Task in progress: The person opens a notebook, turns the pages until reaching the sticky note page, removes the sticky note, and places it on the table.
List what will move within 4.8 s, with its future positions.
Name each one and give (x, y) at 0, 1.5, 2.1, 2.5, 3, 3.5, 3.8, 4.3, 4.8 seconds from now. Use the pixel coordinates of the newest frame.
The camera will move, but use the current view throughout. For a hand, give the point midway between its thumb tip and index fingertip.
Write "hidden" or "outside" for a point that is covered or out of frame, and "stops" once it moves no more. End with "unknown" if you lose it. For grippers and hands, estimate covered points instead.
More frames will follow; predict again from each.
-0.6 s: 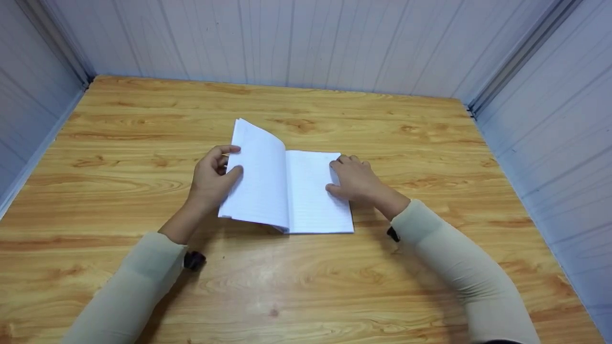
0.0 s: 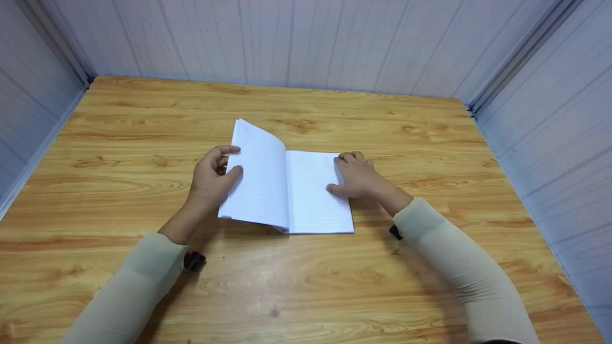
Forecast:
right hand: (327, 171) (329, 165) (331, 155) (319, 155) (303, 167) (292, 179) (286, 186) (284, 190) (319, 168)

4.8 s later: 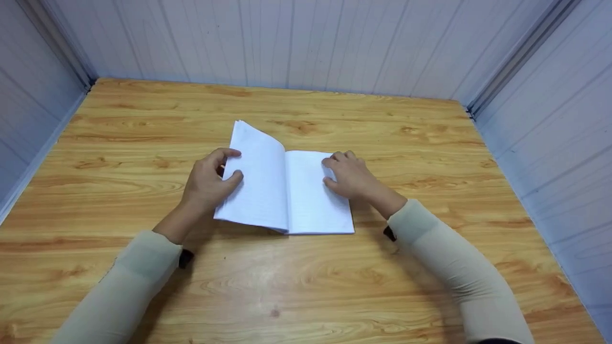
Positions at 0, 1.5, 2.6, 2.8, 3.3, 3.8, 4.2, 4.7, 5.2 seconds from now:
right hand: (319, 169) (321, 170) (321, 166) (328, 158) (329, 161) (310, 173) (300, 184) (287, 192) (292, 194)

